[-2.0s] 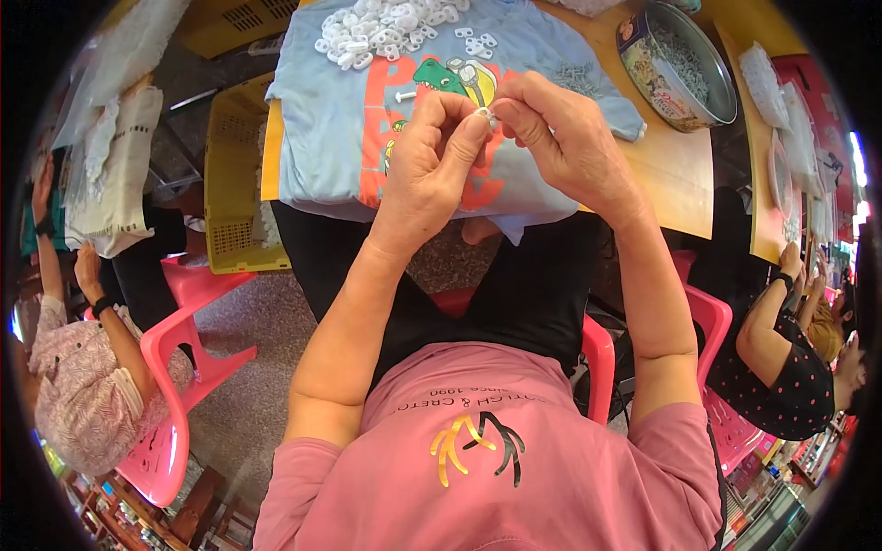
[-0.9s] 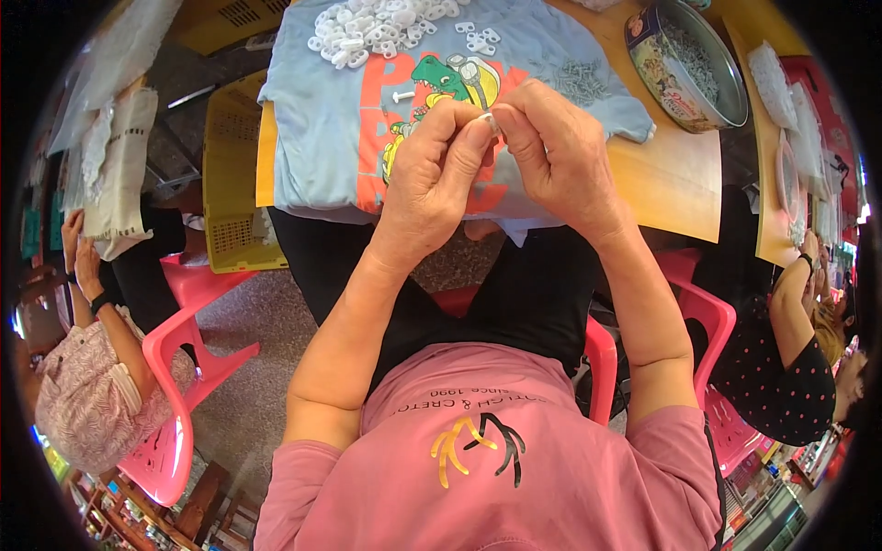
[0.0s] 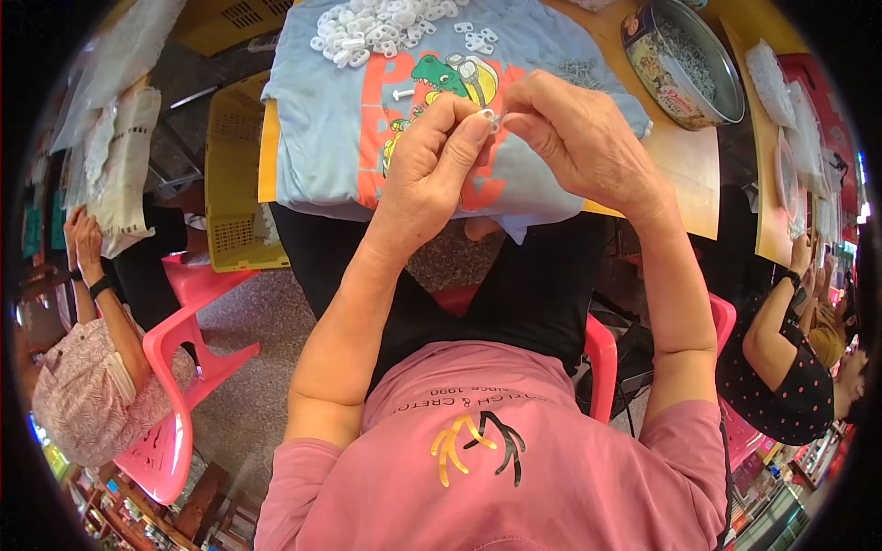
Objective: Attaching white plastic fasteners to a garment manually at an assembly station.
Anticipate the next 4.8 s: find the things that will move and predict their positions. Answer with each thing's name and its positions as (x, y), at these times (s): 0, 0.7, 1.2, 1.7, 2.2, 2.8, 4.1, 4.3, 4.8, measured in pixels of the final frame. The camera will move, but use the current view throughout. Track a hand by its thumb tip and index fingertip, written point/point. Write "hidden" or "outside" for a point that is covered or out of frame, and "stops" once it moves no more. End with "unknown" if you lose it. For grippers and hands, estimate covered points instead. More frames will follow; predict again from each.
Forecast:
small white two-hole plastic plate: (489, 117) (493, 119) (484, 117) (492, 120) (492, 120) (472, 108) (487, 114) stops
right hand: (514, 120)/(522, 106) (509, 125)/(518, 122) (496, 125)/(503, 122) (518, 124)/(526, 116) (509, 130)/(517, 126) (494, 103)/(497, 109) (403, 37)/(407, 27) (415, 33)/(416, 25) (413, 50)/(398, 42)

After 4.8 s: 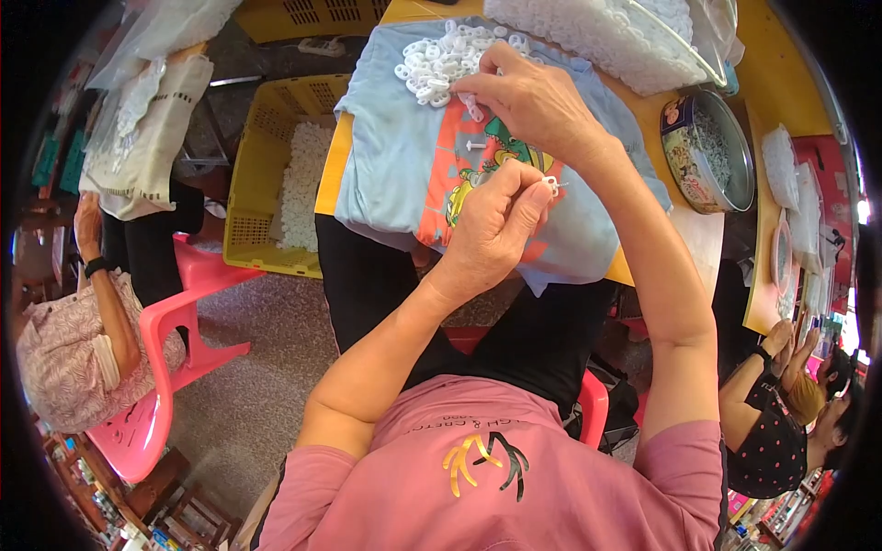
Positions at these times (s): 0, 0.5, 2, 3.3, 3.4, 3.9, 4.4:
small white two-hole plastic plate: (549, 185) (548, 185) (541, 180) (536, 173) (535, 172) (538, 172) (532, 168)
white oval plastic fastener cap: hidden hidden (513, 100) (560, 170) (560, 170) (550, 174) (541, 163)
left hand: (546, 190)/(543, 199) (545, 188)/(544, 200) (537, 186)/(539, 196) (532, 178)/(536, 185) (532, 176)/(536, 185) (536, 180)/(537, 188) (530, 175)/(535, 180)
right hand: (485, 102)/(473, 90) (500, 110)/(498, 96) (530, 97)/(515, 85) (584, 169)/(560, 149) (583, 168)/(561, 149) (565, 177)/(550, 157) (548, 177)/(545, 153)

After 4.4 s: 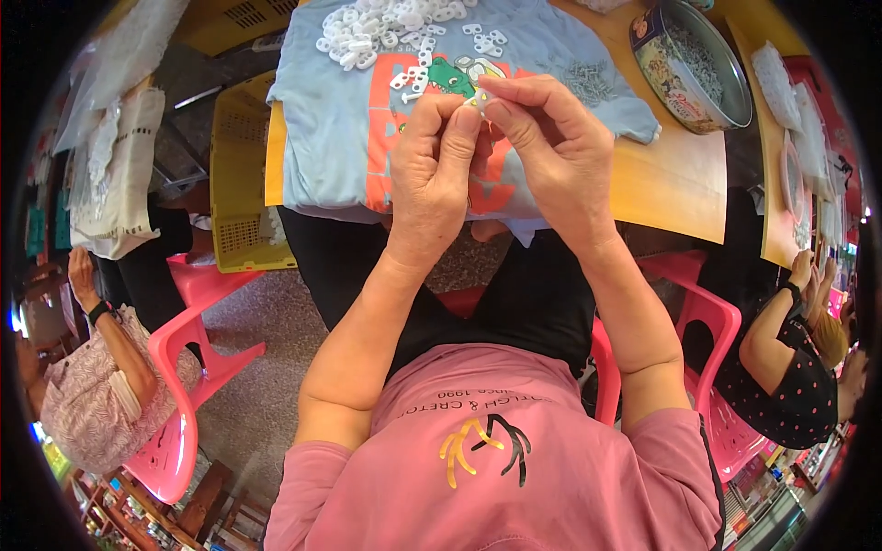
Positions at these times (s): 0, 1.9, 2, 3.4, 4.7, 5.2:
small white two-hole plastic plate: (473, 106) (438, 88) (428, 64) hidden hidden hidden
white oval plastic fastener cap: (482, 98) (440, 81) (429, 59) hidden hidden hidden
small white two-hole plastic plate: (419, 84) (419, 84) (419, 84) (504, 94) (500, 135) (503, 137)
left hand: (471, 114)/(482, 119) (437, 144)/(474, 72) (452, 140)/(479, 74) (487, 127)/(475, 96) (492, 144)/(493, 133) (497, 147)/(495, 133)
right hand: (494, 111)/(485, 86) (464, 73)/(449, 57) (444, 56)/(431, 42) (520, 92)/(511, 86) (570, 68)/(573, 58) (549, 75)/(554, 68)

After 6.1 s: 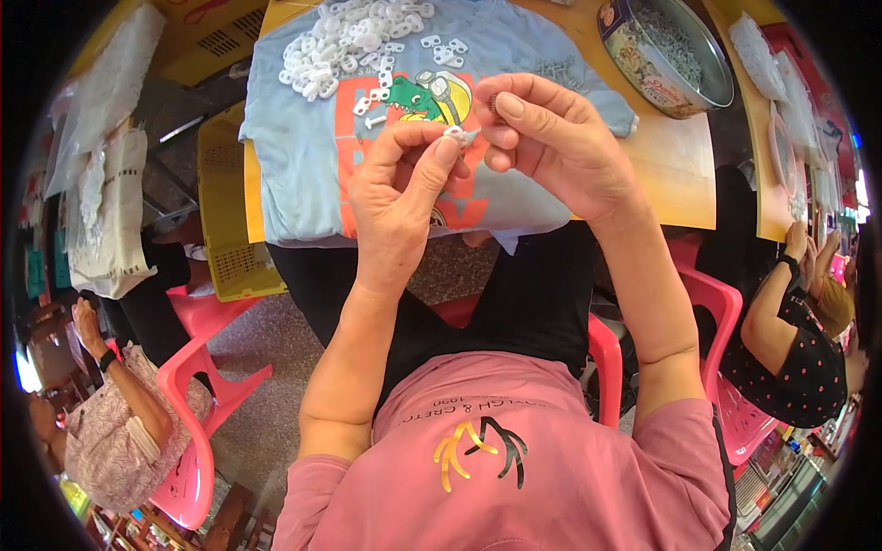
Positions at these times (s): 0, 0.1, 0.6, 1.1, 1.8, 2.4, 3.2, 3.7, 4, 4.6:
left hand: (446, 145)/(449, 131) (446, 142)/(448, 132) (445, 140)/(443, 131) (450, 141)/(446, 132) (447, 141)/(442, 138) (446, 138)/(444, 136) (457, 147)/(460, 149) (453, 148)/(456, 147) stops
right hand: (513, 94)/(475, 89) (512, 99)/(480, 96) (482, 116)/(468, 119) (484, 117)/(466, 119) (469, 130)/(462, 122) (498, 121)/(486, 112) (483, 130)/(489, 124) (475, 139)/(482, 135) (466, 139)/(477, 134) (485, 122)/(488, 114)

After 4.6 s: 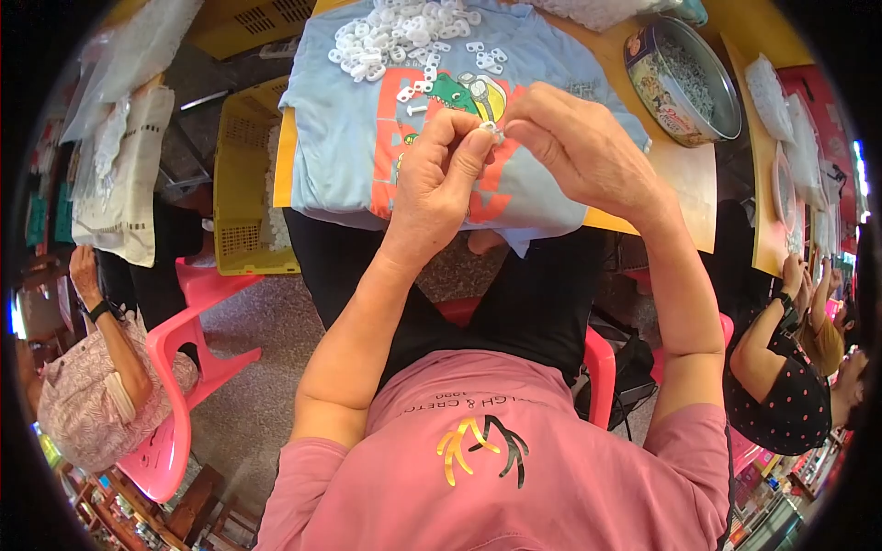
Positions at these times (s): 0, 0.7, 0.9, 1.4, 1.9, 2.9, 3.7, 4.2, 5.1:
small white two-hole plastic plate: (489, 129) (498, 136) (490, 134) (490, 138) (486, 131) (481, 129) (485, 127) (481, 125) (482, 146)
white oval plastic fastener cap: hidden hidden hidden hidden (445, 47) (511, 115) (512, 117) (496, 122) (486, 135)
left hand: (485, 134)/(488, 139) (496, 145)/(496, 148) (488, 142)/(488, 148) (485, 144)/(490, 148) (483, 141)/(488, 142) (479, 138)/(484, 138) (482, 135)/(485, 135) (483, 134)/(483, 139) (490, 152)/(476, 93)
right hand: (523, 124)/(525, 117) (519, 140)/(527, 136) (493, 96)/(492, 94) (393, 73)/(394, 63) (458, 63)/(450, 51) (522, 130)/(505, 95) (519, 135)/(508, 98) (508, 134)/(497, 107) (505, 133)/(479, 123)

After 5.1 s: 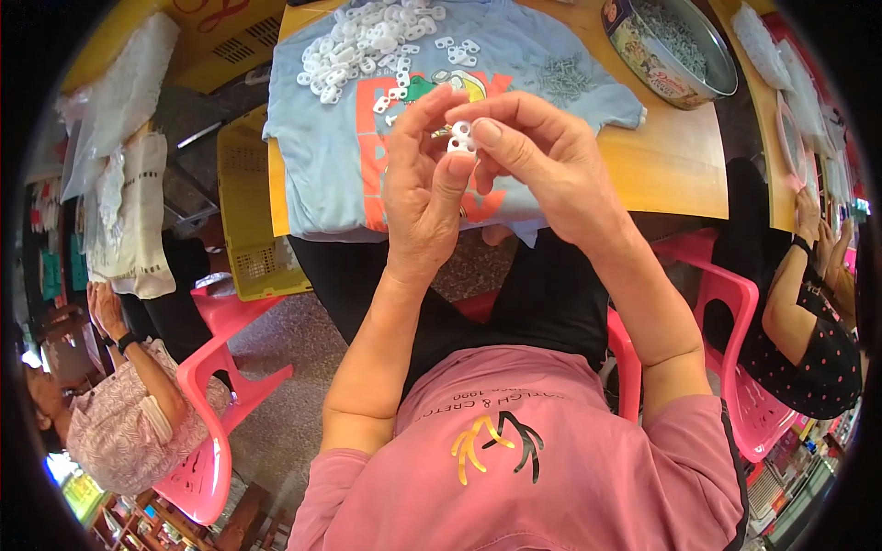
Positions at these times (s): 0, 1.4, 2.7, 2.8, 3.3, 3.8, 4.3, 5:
small white two-hole plastic plate: (460, 146) (339, 91) hidden hidden hidden hidden hidden hidden
white oval plastic fastener cap: (463, 134) (339, 86) hidden hidden hidden hidden hidden hidden
small white two-hole plastic plate: (382, 103) (382, 103) (389, 104) (397, 86) (486, 113) (478, 136) (486, 138) (487, 148)
left hand: (467, 152)/(446, 92) (423, 127)/(433, 82) (515, 166)/(519, 158) (506, 163)/(514, 156) (469, 137)/(465, 119) (466, 139)/(470, 123) (481, 150)/(477, 140) (482, 158)/(477, 148)
right hand: (482, 129)/(456, 122) (355, 77)/(350, 78) (405, 96)/(394, 88) (417, 89)/(411, 78) (508, 110)/(485, 100) (507, 123)/(480, 118) (505, 148)/(496, 145) (568, 128)/(564, 113)

